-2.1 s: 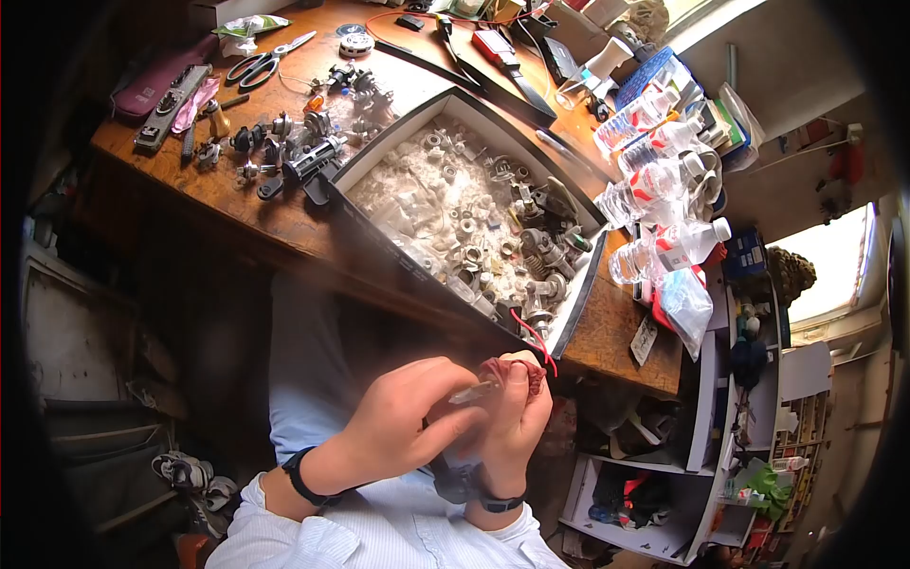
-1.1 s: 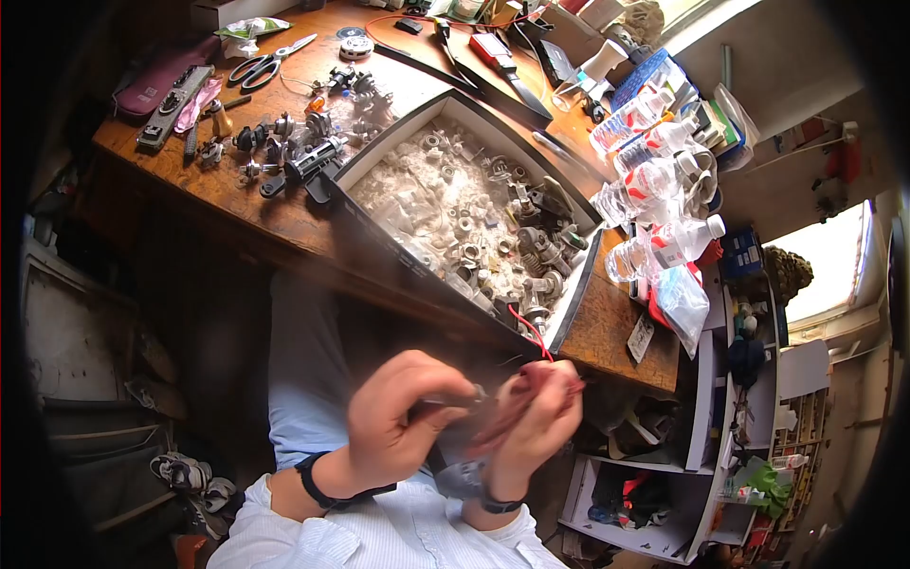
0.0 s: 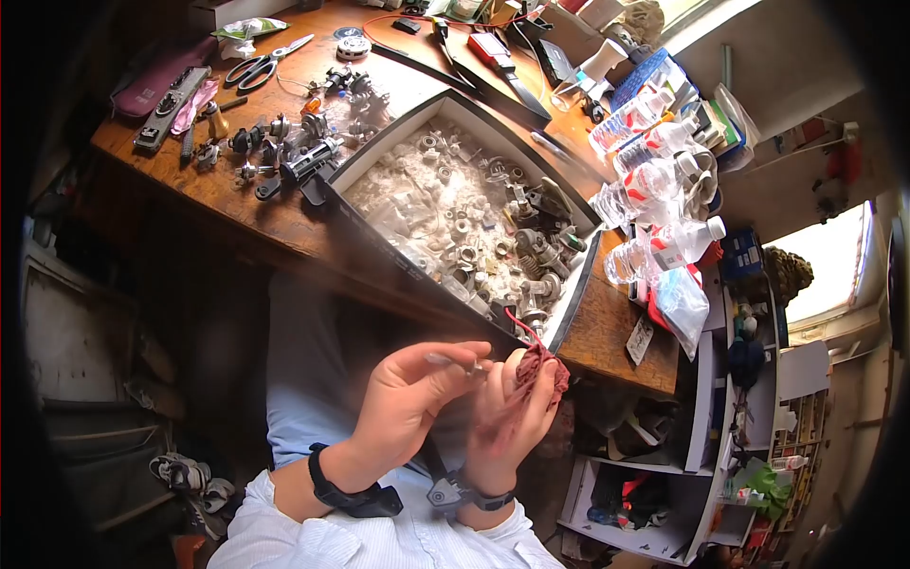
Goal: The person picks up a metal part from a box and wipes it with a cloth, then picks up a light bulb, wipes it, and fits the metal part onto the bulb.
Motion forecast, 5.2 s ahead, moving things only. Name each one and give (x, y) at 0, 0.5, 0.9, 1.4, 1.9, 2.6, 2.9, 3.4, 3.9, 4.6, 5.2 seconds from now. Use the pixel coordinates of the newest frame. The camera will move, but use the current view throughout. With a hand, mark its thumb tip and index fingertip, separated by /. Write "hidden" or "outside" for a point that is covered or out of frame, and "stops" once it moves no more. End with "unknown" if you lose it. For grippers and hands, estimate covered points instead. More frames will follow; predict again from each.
dark red cloth: (537, 376) (505, 381) (520, 382) (518, 384) (541, 391) (484, 378) (530, 371) (516, 382) (525, 388) (526, 382) (539, 377)
small slim halogen bulb: (458, 366) (477, 376) (471, 381) (468, 388) (480, 386) (467, 376) (477, 377) (476, 370) (471, 366) (473, 371) (481, 379)
left hand: (456, 368)/(468, 354) (469, 395)/(463, 365) (472, 394)/(472, 379) (453, 373)/(466, 386) (481, 409)/(476, 387) (462, 389)/(469, 369) (457, 397)/(472, 375) (457, 386)/(464, 358) (447, 387)/(454, 366) (452, 391)/(458, 368) (459, 398)/(466, 374)
right hand: (557, 365)/(521, 369) (532, 372)/(504, 330) (502, 366)/(488, 364) (519, 362)/(485, 371) (519, 365)/(497, 370) (483, 359)/(483, 331) (551, 347)/(517, 328) (538, 373)/(514, 344) (531, 360)/(526, 324) (537, 370)/(549, 355) (556, 357)/(546, 351)

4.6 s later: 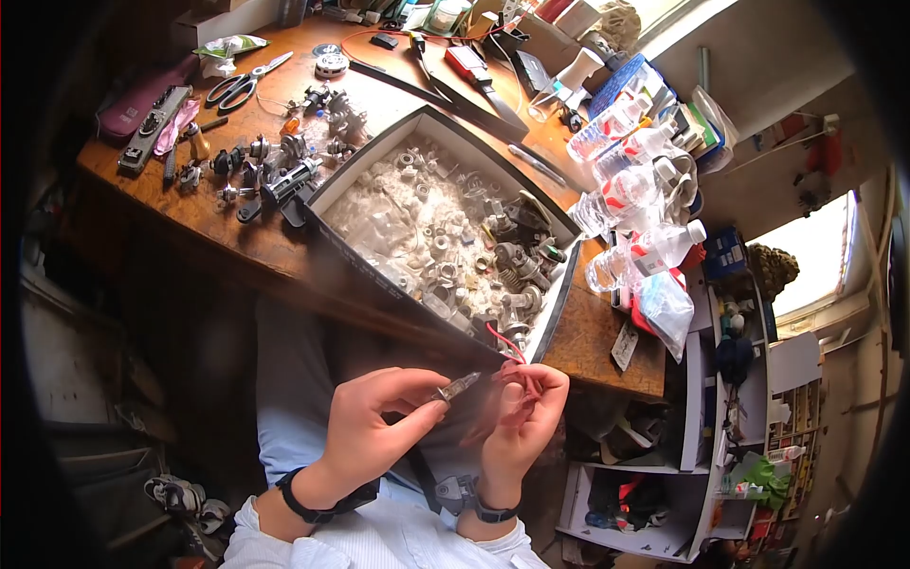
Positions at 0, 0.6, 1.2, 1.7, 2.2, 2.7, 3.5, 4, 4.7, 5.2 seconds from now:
dark red cloth: (509, 395) (522, 390) (517, 409) (521, 424) (519, 415) (517, 412) (514, 410) (525, 439) (507, 429) (494, 401)
small slim halogen bulb: (456, 387) (464, 395) (472, 415) (462, 443) (464, 436) (463, 434) (465, 437) (472, 448) (463, 417) (458, 415)
left hand: (436, 408)/(441, 384) (443, 414)/(449, 390) (451, 444)/(455, 414) (448, 445)/(467, 457) (452, 436)/(462, 466) (454, 435)/(458, 461) (452, 442)/(465, 453) (463, 457)/(465, 461) (467, 438)/(458, 419) (468, 438)/(455, 410)
right hand: (519, 384)/(531, 368) (538, 370)/(528, 364) (505, 396)/(491, 384) (502, 415)/(489, 403) (500, 405)/(489, 395) (501, 400)/(489, 391) (527, 407)/(479, 398) (498, 430)/(492, 410) (485, 420)/(487, 388) (482, 409)/(470, 402)

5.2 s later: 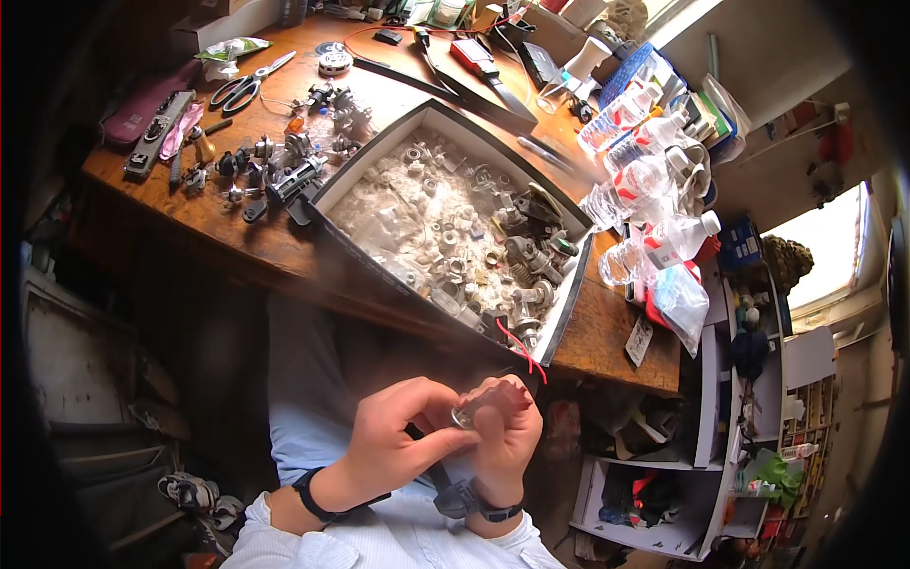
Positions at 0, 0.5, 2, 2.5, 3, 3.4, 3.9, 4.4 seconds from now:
dark red cloth: (500, 400) (542, 397) (539, 412) (533, 401) (534, 417) (510, 383) (519, 390) (497, 435)
small slim halogen bulb: (465, 414) (466, 386) (483, 392) (470, 381) (474, 401) (475, 403) (465, 385) (480, 380)
left hand: (475, 438)/(462, 408) (461, 411)/(452, 378) (460, 407)/(472, 384) (453, 393)/(467, 374) (456, 418)/(466, 394) (453, 413)/(473, 387) (453, 398)/(471, 376) (450, 397)/(460, 376)
right hand: (488, 409)/(476, 400) (549, 405)/(506, 404) (489, 392)/(510, 396) (501, 392)/(514, 380) (481, 402)/(499, 403) (484, 402)/(481, 409) (488, 402)/(491, 397) (464, 398)/(481, 402)

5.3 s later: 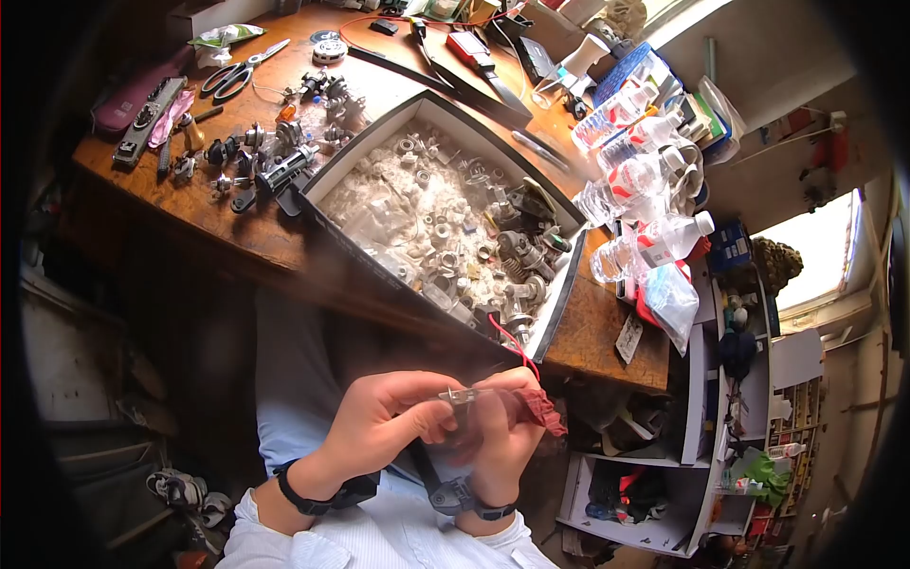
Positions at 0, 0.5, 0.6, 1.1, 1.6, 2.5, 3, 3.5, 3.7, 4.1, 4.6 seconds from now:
dark red cloth: (529, 410) (519, 398) (504, 397) (504, 417) (480, 426) (492, 422) (494, 423) (489, 438) (492, 433) (495, 439) (485, 438)
small slim halogen bulb: (461, 397) (450, 415) (440, 400) (435, 399) (442, 405) (458, 418) (461, 416) (452, 430) (453, 418) (457, 419) (443, 442)
left hand: (448, 408)/(459, 390) (454, 423)/(470, 384) (456, 418)/(454, 381) (438, 401)/(445, 386) (428, 402)/(451, 379) (441, 427)/(452, 404) (447, 421)/(453, 400) (441, 450)/(440, 439) (447, 426)/(452, 414) (448, 422)/(442, 424) (435, 439)/(423, 455)
right hand: (480, 395)/(486, 387) (494, 386)/(481, 391) (471, 388)/(458, 399) (501, 406)/(493, 383) (457, 405)/(470, 388) (465, 413)/(483, 405) (467, 411)/(484, 405) (456, 426)/(465, 410) (461, 417)/(464, 401) (488, 430)/(470, 413) (453, 436)/(462, 425)

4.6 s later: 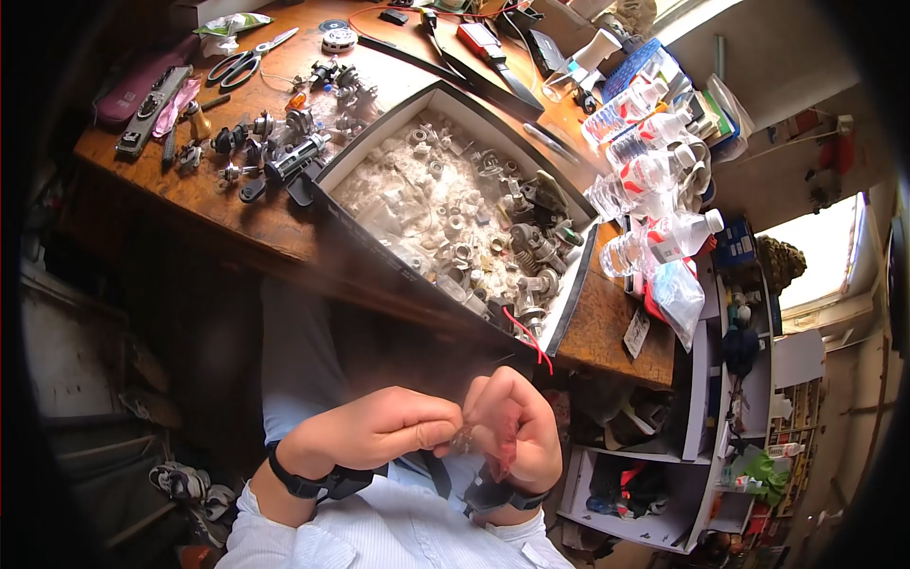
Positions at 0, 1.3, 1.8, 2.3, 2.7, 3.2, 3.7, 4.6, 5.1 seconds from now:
dark red cloth: (503, 432) (500, 430) (502, 383) (535, 387) (518, 417) (509, 437) (528, 408) (509, 401) (600, 398)
small slim halogen bulb: (461, 437) (460, 431) (469, 389) (451, 387) (459, 410) (462, 412) (462, 376) (462, 383) (583, 360)
left hand: (453, 434)/(439, 450) (449, 425)/(444, 454) (458, 386)/(452, 389) (441, 381)/(452, 400) (449, 404)/(458, 415) (455, 415)/(457, 424) (450, 382)/(453, 375) (446, 384)/(460, 394) (483, 402)/(485, 403)
right hand: (471, 430)/(480, 419) (471, 423)/(475, 411) (469, 382)/(489, 379) (515, 390)/(501, 383) (509, 401)/(501, 379) (477, 408)/(480, 391) (491, 386)/(515, 384) (482, 392)/(485, 374) (624, 361)/(613, 364)

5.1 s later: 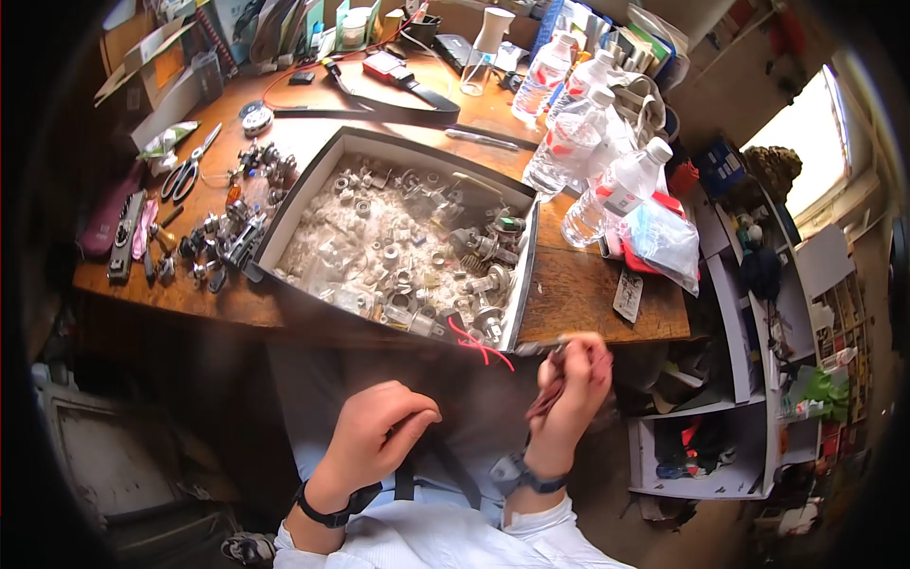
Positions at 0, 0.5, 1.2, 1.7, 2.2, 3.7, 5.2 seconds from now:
dark red cloth: (563, 384) (582, 287) (595, 310) (470, 375) (467, 369) (427, 396) (432, 413)
small slim halogen bulb: (537, 349) (545, 251) stops
headlight bulb with wide metal flange: (491, 282) (490, 279) (473, 330) (376, 337) (407, 330) (433, 346) (442, 382)
left hand: (431, 415)/(434, 415) (485, 292)/(480, 274) (471, 357)/(479, 334) (365, 365)/(374, 339) (392, 368)/(381, 338) (393, 373)/(393, 352) (382, 385)/(419, 410)
right hand: (579, 339)/(569, 345) (591, 270)/(600, 261) (615, 318)/(623, 300) (490, 386)/(510, 379) (531, 382)/(503, 365) (413, 404)/(445, 382) (426, 406)/(429, 403)

